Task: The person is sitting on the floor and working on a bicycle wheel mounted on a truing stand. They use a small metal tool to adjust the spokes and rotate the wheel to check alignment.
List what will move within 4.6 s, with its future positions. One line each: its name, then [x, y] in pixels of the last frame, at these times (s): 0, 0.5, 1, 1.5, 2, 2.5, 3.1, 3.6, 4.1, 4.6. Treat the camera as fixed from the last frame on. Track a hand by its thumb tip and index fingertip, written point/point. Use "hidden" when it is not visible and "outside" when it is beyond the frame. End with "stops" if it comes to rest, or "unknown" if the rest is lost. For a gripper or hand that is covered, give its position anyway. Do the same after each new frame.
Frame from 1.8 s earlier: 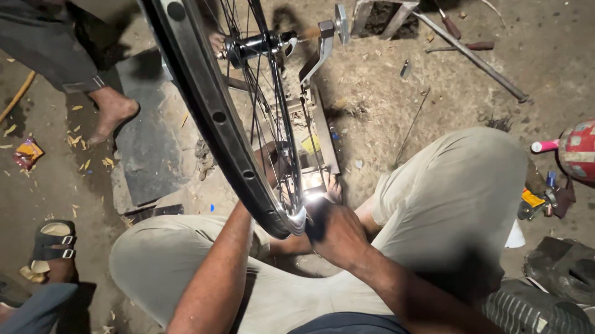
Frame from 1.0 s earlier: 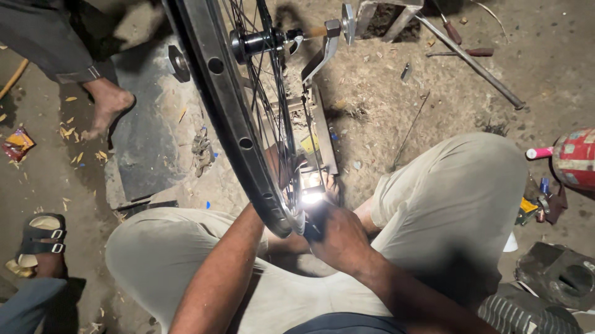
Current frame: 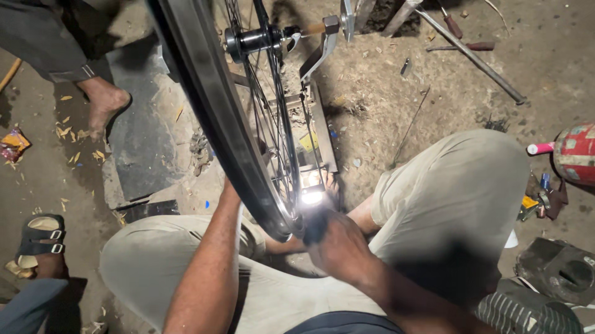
left hand: [258, 149]/[258, 140] [274, 153]/[271, 153] [272, 157]/[265, 159] [273, 156]/[266, 153] [271, 155]/[269, 152] [252, 148]/[266, 141] [286, 159]/[279, 150] [291, 160]/[279, 156] [281, 162]/[272, 160] [287, 161]/[286, 158]
right hand: [308, 233]/[304, 228] [312, 233]/[302, 223] [307, 237]/[306, 231] [305, 238]/[314, 234] [312, 235]/[305, 226] [308, 232]/[306, 220] [311, 231]/[303, 230] [309, 231]/[305, 220] [308, 228]/[306, 220] [310, 227]/[308, 215]

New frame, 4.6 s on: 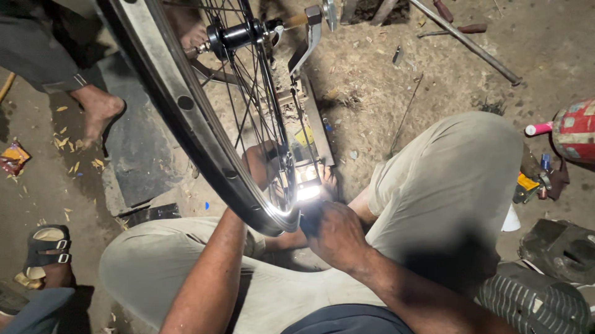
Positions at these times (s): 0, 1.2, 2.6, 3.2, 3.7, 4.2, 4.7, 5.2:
bicycle wheel: [223, 76] [202, 80] [206, 102] [216, 88] stops
small metal spoke wrench: hidden [281, 160] [275, 162] [283, 168] [250, 154] [258, 151] hidden hidden
left hand: [279, 158]/[279, 155] [286, 164]/[288, 161] [289, 163]/[281, 152] [281, 168]/[279, 164] [252, 154]/[245, 151] [259, 156]/[258, 146] [272, 158]/[275, 149] [285, 164]/[284, 154]
right hand: [305, 223]/[302, 211] [304, 237]/[303, 217] [305, 239]/[302, 219] [306, 228]/[299, 215] [305, 236]/[299, 211] [306, 232]/[301, 214] [309, 227]/[299, 217] [307, 231]/[299, 209]

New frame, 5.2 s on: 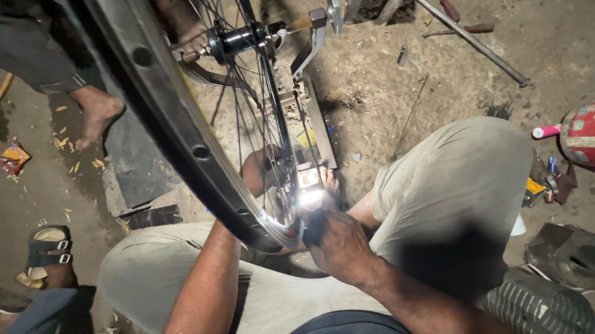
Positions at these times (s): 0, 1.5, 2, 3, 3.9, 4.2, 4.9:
left hand: [288, 167]/[287, 156] [289, 164]/[289, 162] [296, 170]/[284, 159] [284, 170]/[283, 161] [294, 169]/[284, 166] [287, 174]/[280, 168] [283, 169]/[287, 158]
right hand: [309, 238]/[301, 215] [308, 230]/[307, 220] [309, 227]/[305, 219] [307, 228]/[306, 220] [308, 233]/[301, 210] [310, 229]/[304, 215] [308, 226]/[310, 218]

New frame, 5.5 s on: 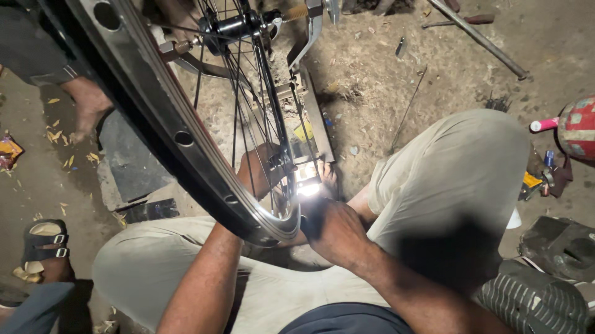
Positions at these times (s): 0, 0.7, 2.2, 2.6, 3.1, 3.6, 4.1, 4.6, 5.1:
small metal spoke wrench: [281, 162] [236, 136] [251, 147] [253, 145] [256, 144] [257, 144] [277, 152] stops
left hand: [293, 166]/[279, 154] [247, 135]/[235, 128] [266, 144]/[252, 136] [268, 144]/[253, 136] [269, 145]/[256, 136] [269, 146]/[256, 136] [284, 157]/[274, 142] [280, 162]/[278, 151] [279, 166]/[278, 154]
right hand: [302, 216]/[303, 215] [300, 234]/[297, 215] [302, 232]/[302, 214] [302, 229]/[305, 216] [301, 229]/[305, 214] [305, 226]/[300, 219] [301, 223]/[293, 216] [302, 228]/[295, 206] [302, 227]/[296, 205]

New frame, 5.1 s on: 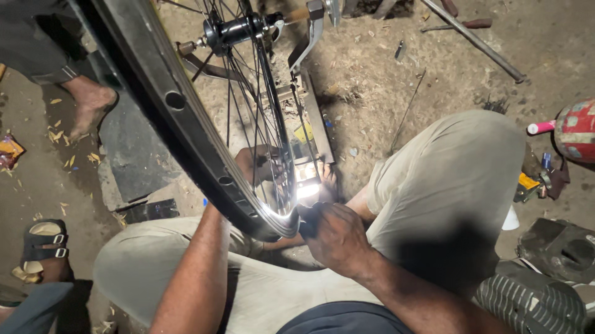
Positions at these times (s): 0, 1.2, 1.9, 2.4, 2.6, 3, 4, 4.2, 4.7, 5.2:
bicycle wheel: [216, 76] [248, 65] [245, 75] stops
small metal spoke wrench: [276, 158] [248, 153] [221, 129] [214, 148] [210, 151] [225, 151] hidden hidden hidden hidden
left hand: [282, 169]/[280, 156] [249, 157]/[239, 154] [230, 130]/[228, 131] [223, 139]/[224, 151] [221, 141]/[224, 151] [240, 148]/[230, 152] [270, 176]/[276, 169] [279, 173]/[283, 172] [282, 173]/[285, 170] [279, 162]/[286, 162]
right hand: [304, 229]/[299, 207] [303, 236]/[301, 229] [360, 203]/[358, 192] [340, 187]/[344, 175] [336, 170]/[340, 157] [343, 143]/[346, 131] [338, 145]/[338, 130] [337, 145]/[337, 133] [342, 142]/[346, 131] [341, 138]/[348, 126]

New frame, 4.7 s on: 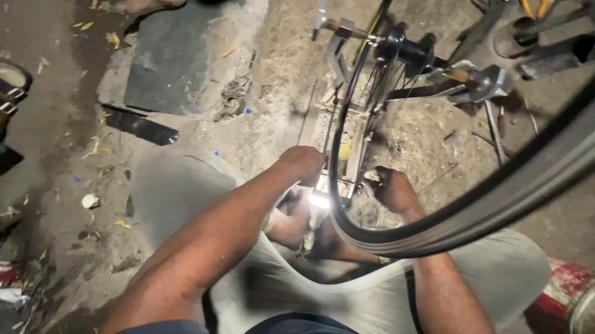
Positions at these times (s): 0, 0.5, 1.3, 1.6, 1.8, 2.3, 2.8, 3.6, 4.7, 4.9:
left hand: [306, 175]/[309, 174] [311, 164]/[314, 168] [314, 164]/[316, 165] [322, 161]/[321, 164] [315, 165]/[320, 166] [317, 165]/[322, 165] [318, 166]/[322, 166] [318, 163]/[319, 163] [319, 161]/[322, 163] [320, 163]/[324, 164]
right hand: [368, 181]/[374, 173] [371, 178]/[380, 171] [360, 215]/[366, 194] [331, 230]/[344, 212] [330, 225]/[339, 210] [332, 225]/[343, 209] [330, 227]/[347, 210] [358, 237]/[382, 230] [324, 230]/[341, 215] [332, 221]/[342, 214]

